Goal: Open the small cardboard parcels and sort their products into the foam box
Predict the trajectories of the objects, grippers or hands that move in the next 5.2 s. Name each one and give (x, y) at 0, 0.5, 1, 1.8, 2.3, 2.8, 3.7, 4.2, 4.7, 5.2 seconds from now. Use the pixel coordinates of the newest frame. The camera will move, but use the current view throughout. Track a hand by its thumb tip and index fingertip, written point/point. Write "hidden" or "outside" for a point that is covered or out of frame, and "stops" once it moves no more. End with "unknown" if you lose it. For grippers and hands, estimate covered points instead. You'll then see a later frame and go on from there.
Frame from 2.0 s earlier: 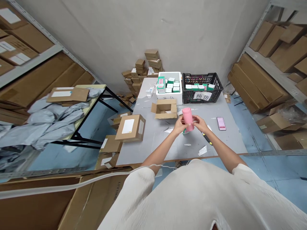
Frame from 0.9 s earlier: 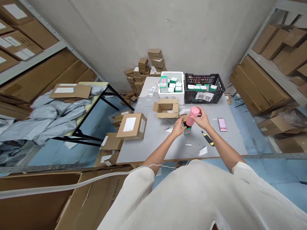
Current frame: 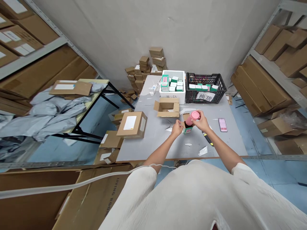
pink cylindrical bottle: (192, 118) (190, 121) (189, 126) hidden hidden hidden hidden hidden hidden hidden
left hand: (181, 127)/(181, 123) (182, 127)/(181, 123) (183, 128)/(184, 123) (186, 126)/(186, 123) (187, 125)/(186, 123) (187, 129)/(187, 125) (186, 129)/(187, 125) (183, 135)/(185, 127) (188, 135)/(187, 128) (190, 130)/(186, 126)
right hand: (192, 120)/(195, 111) (190, 125)/(189, 116) (189, 130)/(189, 123) (193, 126)/(194, 121) (194, 126)/(193, 125) (191, 128)/(191, 125) (191, 132)/(191, 127) (189, 135)/(190, 130) (193, 123)/(196, 118) (192, 123)/(194, 116)

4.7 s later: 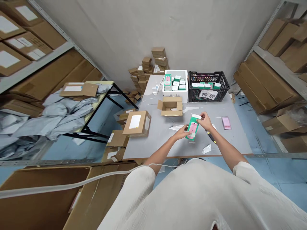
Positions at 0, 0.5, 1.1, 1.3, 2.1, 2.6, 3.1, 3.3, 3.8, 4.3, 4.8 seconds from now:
green and white product box: (193, 127) (192, 123) (180, 103) (177, 96) (172, 80) stops
small cardboard box with open flaps: (171, 107) (171, 107) (171, 107) (171, 107) (171, 107) (171, 107) (170, 107) (170, 108) (170, 112) (160, 120) (103, 129)
left hand: (192, 132)/(191, 125) (194, 127)/(190, 123) (180, 109)/(179, 106) (174, 105)/(174, 101) (171, 90)/(168, 84) (168, 94)/(166, 88) (158, 106)/(157, 104) (160, 112)/(162, 110) (161, 121)/(160, 115) (148, 135)/(143, 125) (92, 148)/(80, 140)
right hand: (197, 120)/(199, 116) (195, 120)/(197, 114) (182, 111)/(186, 112) (177, 102)/(181, 103) (172, 85)/(174, 86) (172, 91)/(174, 89) (175, 108)/(177, 105) (173, 111)/(175, 108) (175, 117)/(178, 113) (167, 128)/(171, 121) (110, 135)/(118, 123)

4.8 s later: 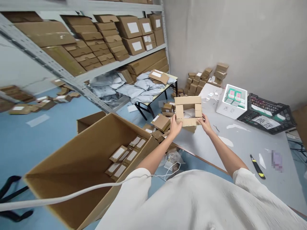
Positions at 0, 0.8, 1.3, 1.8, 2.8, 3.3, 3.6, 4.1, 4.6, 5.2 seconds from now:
small cardboard box with open flaps: (189, 112) (163, 114) hidden hidden hidden hidden hidden hidden hidden hidden
taped cardboard parcel with white labels: (190, 128) (187, 117) (189, 117) (197, 120) (230, 136) (228, 136) (228, 135) (228, 136) (232, 137) (236, 131)
left hand: (181, 122)/(177, 113) (164, 120)/(162, 116) (182, 122)/(181, 116) (192, 126)/(191, 120) (223, 143)/(221, 137) (221, 142)/(219, 137) (222, 141)/(219, 136) (222, 136)/(219, 129) (227, 131)/(224, 124) (227, 126)/(223, 120)
right hand: (199, 119)/(201, 113) (179, 115)/(180, 113) unknown

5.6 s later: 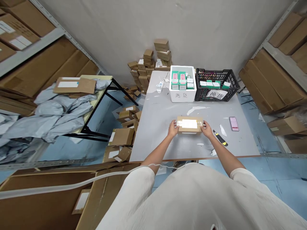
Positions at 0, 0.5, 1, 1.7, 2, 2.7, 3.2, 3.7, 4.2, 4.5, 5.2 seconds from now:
taped cardboard parcel with white labels: (189, 125) (190, 130) (189, 125) (189, 128) (193, 123) (195, 125) (183, 123) (172, 125) (180, 124) (182, 124) (173, 127)
left hand: (179, 126)/(175, 120) (180, 132)/(177, 119) (180, 129)/(178, 125) (183, 126)/(177, 119) (184, 121)/(178, 116) (184, 129)/(187, 123) (182, 124)/(181, 118) (163, 127)/(166, 121) (172, 126)/(173, 120) (178, 126)/(178, 120) (163, 131)/(163, 125)
right hand: (200, 126)/(203, 121) (201, 133)/(202, 120) (198, 130)/(200, 125) (198, 124)/(201, 120) (205, 120)/(207, 116) (205, 126)/(205, 123) (190, 123)/(187, 120) (177, 129)/(180, 122) (186, 126)/(187, 120) (189, 125)/(191, 119) (181, 130)/(184, 125)

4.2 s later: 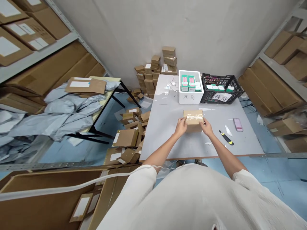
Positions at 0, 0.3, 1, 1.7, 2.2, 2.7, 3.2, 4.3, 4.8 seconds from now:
taped cardboard parcel with white labels: (193, 120) (195, 120) (185, 124) (199, 125) (202, 123) (203, 123) (202, 123) (196, 124) (197, 125)
black and yellow utility knife: (226, 138) (226, 138) (226, 138) (226, 138) (224, 135) (223, 135) (221, 123) (198, 122) (196, 122)
left hand: (186, 123)/(187, 117) (191, 122)/(190, 117) (176, 127)/(176, 123) (192, 128)/(190, 121) (204, 132)/(207, 127) (205, 132)/(207, 126) (203, 133)/(207, 127) (192, 136)/(196, 128) (192, 136)/(196, 128)
right hand: (200, 122)/(200, 117) (202, 121)/(203, 116) (193, 127)/(195, 123) (210, 128)/(210, 124) (223, 134)/(223, 132) (228, 136)/(228, 134) (225, 125)/(223, 124) (197, 123)/(196, 123) (197, 123)/(196, 123)

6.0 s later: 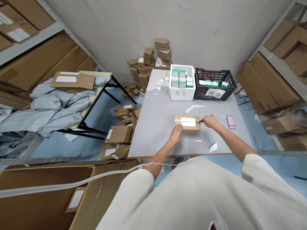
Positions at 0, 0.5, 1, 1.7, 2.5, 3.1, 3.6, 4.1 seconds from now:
black and yellow utility knife: (202, 121) (212, 122) (212, 123) (206, 121) (210, 124) (207, 125) (213, 120) (201, 116)
left hand: (180, 134)/(184, 127) (183, 131)/(186, 125) (196, 128)/(197, 122) (195, 129)/(197, 124) (193, 121)/(196, 116) (193, 122)/(196, 115) (193, 122)/(196, 115) (188, 127)/(183, 118)
right hand: (202, 121)/(202, 123) (213, 122)/(212, 123) (213, 125)/(212, 125) (209, 121)/(207, 122) (212, 124)/(210, 126) (208, 127)/(205, 123) (212, 123)/(210, 118) (201, 118)/(200, 116)

